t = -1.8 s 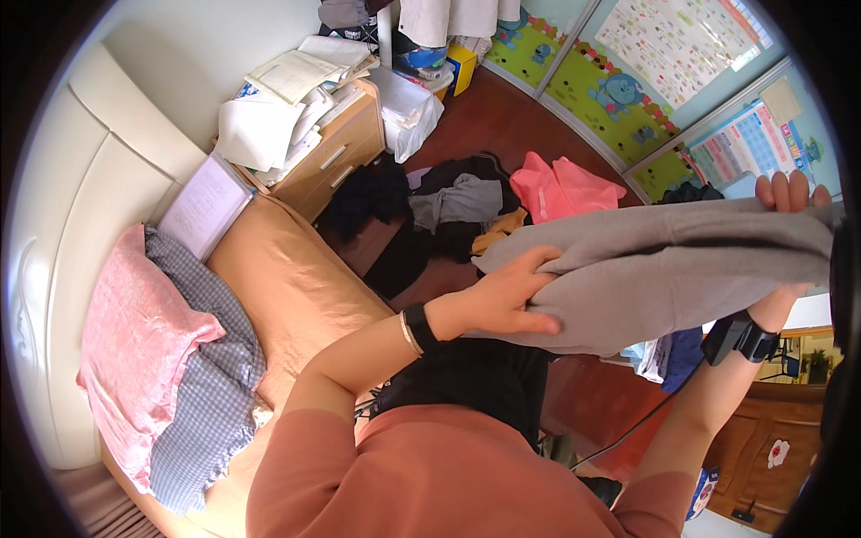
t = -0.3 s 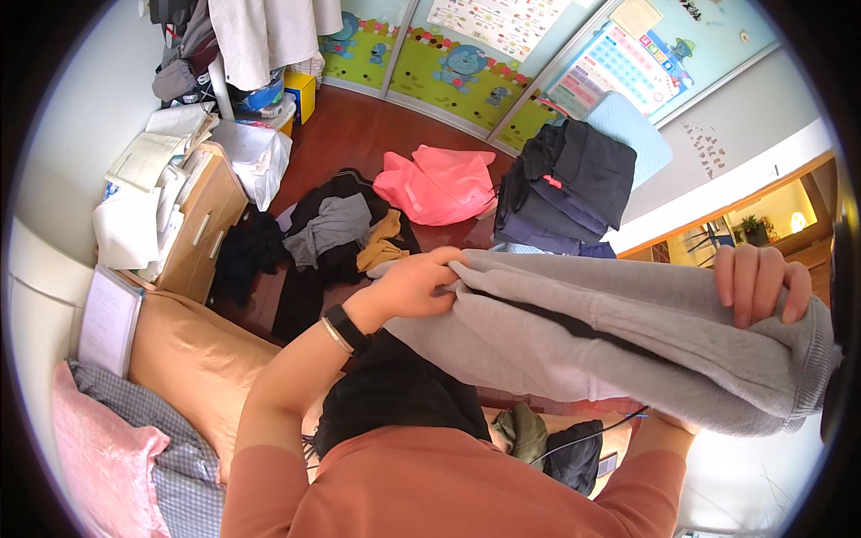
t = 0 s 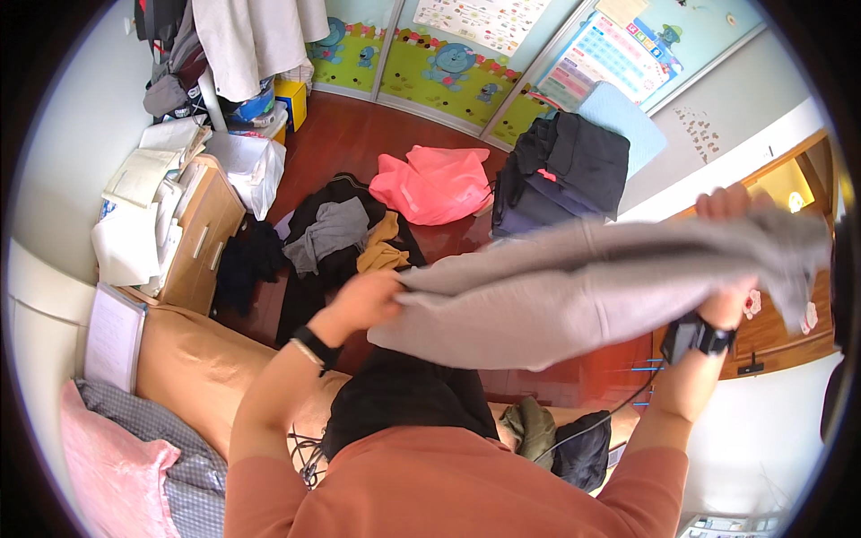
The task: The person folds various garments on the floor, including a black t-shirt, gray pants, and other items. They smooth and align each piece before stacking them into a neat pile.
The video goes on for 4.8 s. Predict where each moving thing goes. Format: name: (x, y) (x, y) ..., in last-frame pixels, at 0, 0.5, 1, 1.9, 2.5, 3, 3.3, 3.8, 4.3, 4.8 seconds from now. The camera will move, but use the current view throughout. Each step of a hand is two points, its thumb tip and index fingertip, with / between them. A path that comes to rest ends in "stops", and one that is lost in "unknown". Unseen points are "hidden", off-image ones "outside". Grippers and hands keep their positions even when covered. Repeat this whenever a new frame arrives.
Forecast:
light gray sweatpants: (579, 289) (522, 205) (479, 400) (518, 315) (450, 286) (589, 259) (693, 254) (616, 103) (572, 150) (583, 150)
left hand: (398, 306)/(398, 295) (140, 247)/(122, 218) (245, 233)/(258, 230) (445, 370)/(461, 365) (422, 323)/(424, 310) (305, 249)/(316, 242) (258, 301)/(271, 299) (262, 302)/(273, 307) (245, 365)/(249, 374) (313, 308)/(312, 316)
right hand: (755, 206)/(736, 176) (741, 279)/(729, 235) (615, 479)/(588, 481) (641, 220)/(626, 196) (453, 355)/(458, 303) (647, 258)/(632, 247) (739, 228)/(719, 228) (684, 114)/(666, 112) (605, 165)/(622, 159) (592, 203)/(604, 185)

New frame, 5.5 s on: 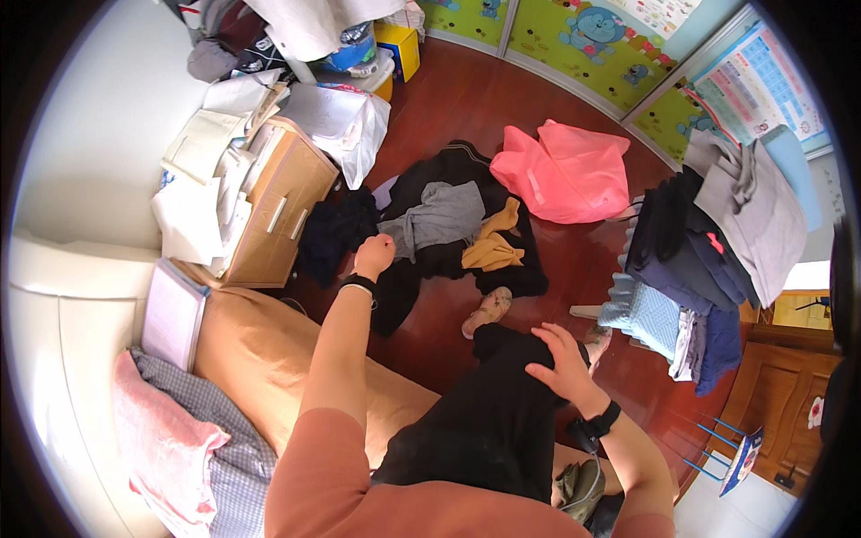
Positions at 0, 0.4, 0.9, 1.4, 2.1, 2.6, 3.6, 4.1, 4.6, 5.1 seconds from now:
small dark gray garment: (437, 218) (443, 216) (459, 219) (457, 358) (440, 367) (472, 400) (448, 391) (449, 355) (457, 393) (536, 441)
left hand: (390, 242)/(390, 241) (447, 225)/(434, 196) (448, 204)/(452, 198) (472, 377)/(476, 327) (439, 391)/(434, 336) (396, 412)/(375, 401) (417, 353)/(423, 321) (298, 286)/(320, 281) (297, 311)/(325, 293) (484, 410)/(486, 373)
right hand: (529, 370)/(537, 331) (514, 372)/(523, 331) (513, 364)/(521, 330) (499, 302)/(475, 267) (491, 377)/(475, 337) (498, 353)/(486, 340) (475, 347)/(474, 338) (574, 312)/(574, 296) (627, 325)/(606, 298) (621, 464)/(615, 406)

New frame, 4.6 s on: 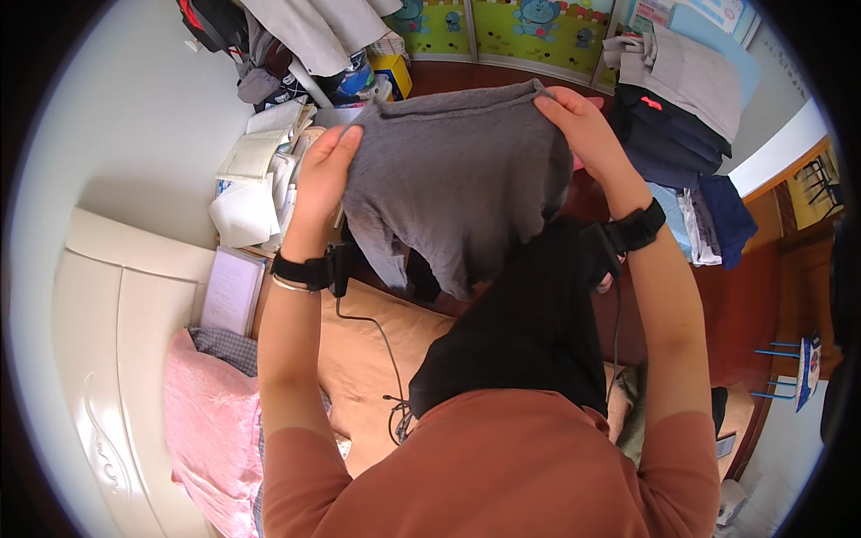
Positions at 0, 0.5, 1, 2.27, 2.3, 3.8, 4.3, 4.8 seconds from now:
small dark gray garment: (455, 175) (516, 180) (596, 180) (561, 182) (554, 179) (427, 193) (455, 179) (481, 187)
left hand: (355, 130)/(368, 133) (486, 207)/(483, 192) (431, 239)/(426, 232) (527, 145)/(530, 131) (525, 138)/(531, 128) (406, 120)/(399, 101) (432, 164)/(426, 135) (439, 227)/(438, 171)
right hand: (536, 100)/(523, 100) (527, 101)/(513, 93) (732, 106)/(722, 99) (567, 130)/(559, 107) (563, 125)/(555, 99) (422, 106)/(427, 88) (442, 122)/(436, 92) (484, 107)/(462, 96)

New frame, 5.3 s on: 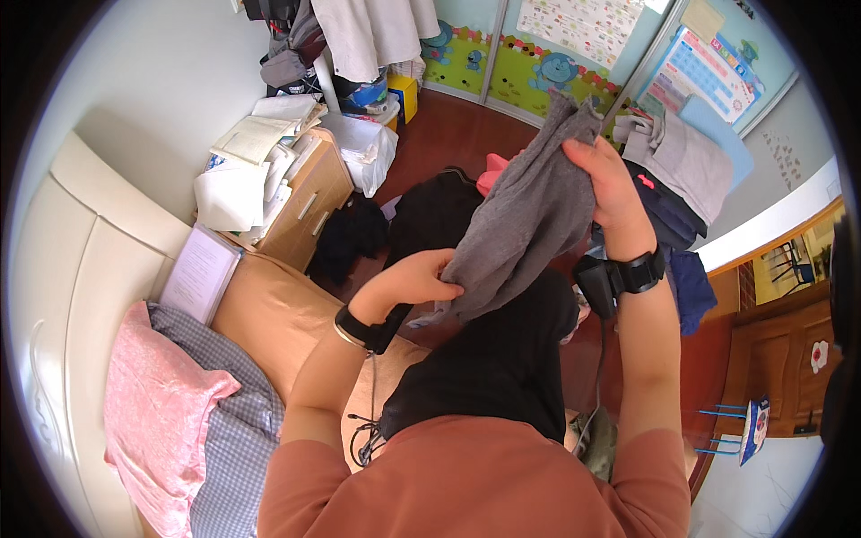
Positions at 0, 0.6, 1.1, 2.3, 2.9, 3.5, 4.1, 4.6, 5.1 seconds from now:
small dark gray garment: (527, 222) (502, 226) (500, 351) (628, 357) (586, 476) (574, 481) (568, 477) (584, 469) (598, 447)
left hand: (458, 295)/(471, 267) (368, 204)/(382, 195) (529, 345)/(543, 326) (635, 330)/(657, 310) (584, 308)/(592, 304) (573, 300)/(581, 300) (487, 234)/(496, 232) (390, 260)/(394, 259) (416, 251)/(417, 249)
right hand: (563, 142)/(537, 129) (601, 169)/(581, 142) (546, 232)/(549, 192) (659, 368)/(656, 343) (576, 515)/(567, 514) (575, 508)/(561, 520) (574, 507)/(595, 516) (574, 459)/(605, 457) (597, 331)/(602, 317)

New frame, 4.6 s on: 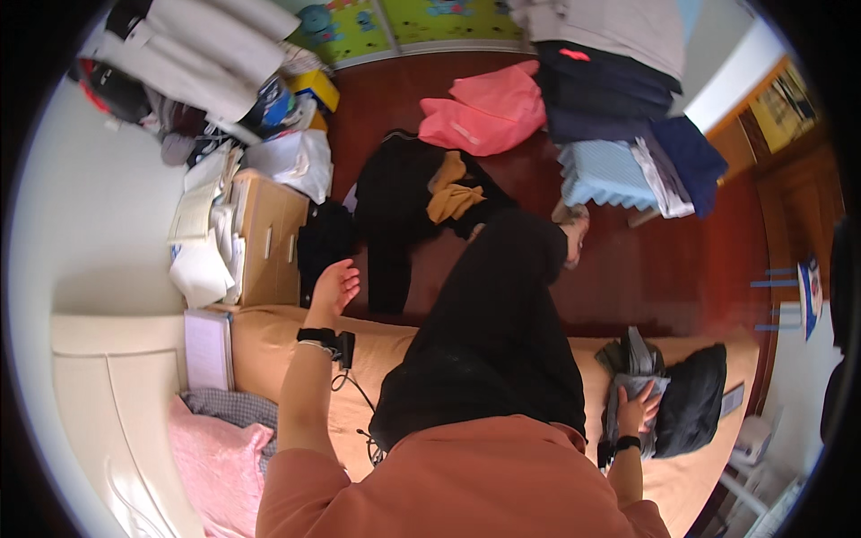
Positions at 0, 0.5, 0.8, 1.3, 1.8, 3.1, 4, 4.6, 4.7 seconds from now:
black pants with white-striped waistband: (396, 195) (396, 195) (396, 195) (398, 186) (392, 158) (210, 269) (366, 159) (280, 175) (266, 165)
left hand: (344, 266)/(350, 261) (377, 237)/(380, 233) (398, 214)/(399, 211) (421, 227)/(421, 227) (381, 200)/(388, 200) (79, 262)/(86, 269) (244, 118)/(248, 101) (107, 150)/(118, 137) (107, 161)/(114, 150)
right hand: (621, 392)/(653, 381) (589, 254)/(592, 235) (503, 259)/(510, 210) (489, 261)/(501, 216) (485, 259)/(495, 215) (352, 270)/(345, 265) (473, 105)/(483, 53) (499, 26)/(480, 4) outside

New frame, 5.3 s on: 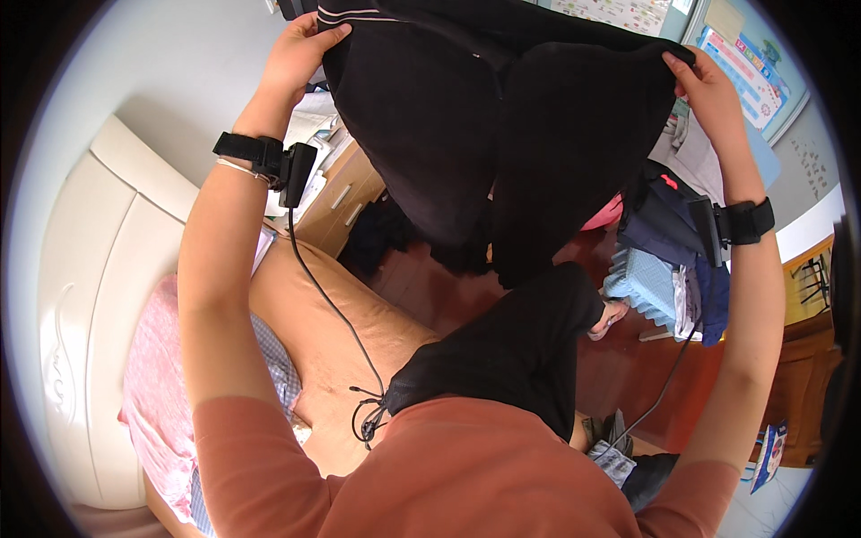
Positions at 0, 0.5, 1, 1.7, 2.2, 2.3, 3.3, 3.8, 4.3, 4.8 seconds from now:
black pants with white-striped waistband: (495, 134) (479, 138) (461, 171) (449, 187) (461, 194) (473, 195) (497, 168) (475, 182) (676, 359) (653, 407)
left hand: (348, 28)/(350, 20) (331, 42)/(337, 47) (341, 86)/(356, 90) (335, 112)/(347, 114) (488, 130)/(485, 97) (476, 134)/(491, 115) (403, 213)/(415, 183) (391, 203)/(391, 186) (579, 427)/(599, 414) (547, 383)/(591, 347)
right hand: (668, 58)/(667, 57) (631, 55)/(623, 50) (582, 83)/(577, 88) (544, 94)/(547, 97) (474, 85)/(488, 87) (494, 80)/(502, 78) (598, 65)/(594, 48) (641, 124)/(638, 101) (797, 392)/(811, 376) (757, 481)/(772, 473)

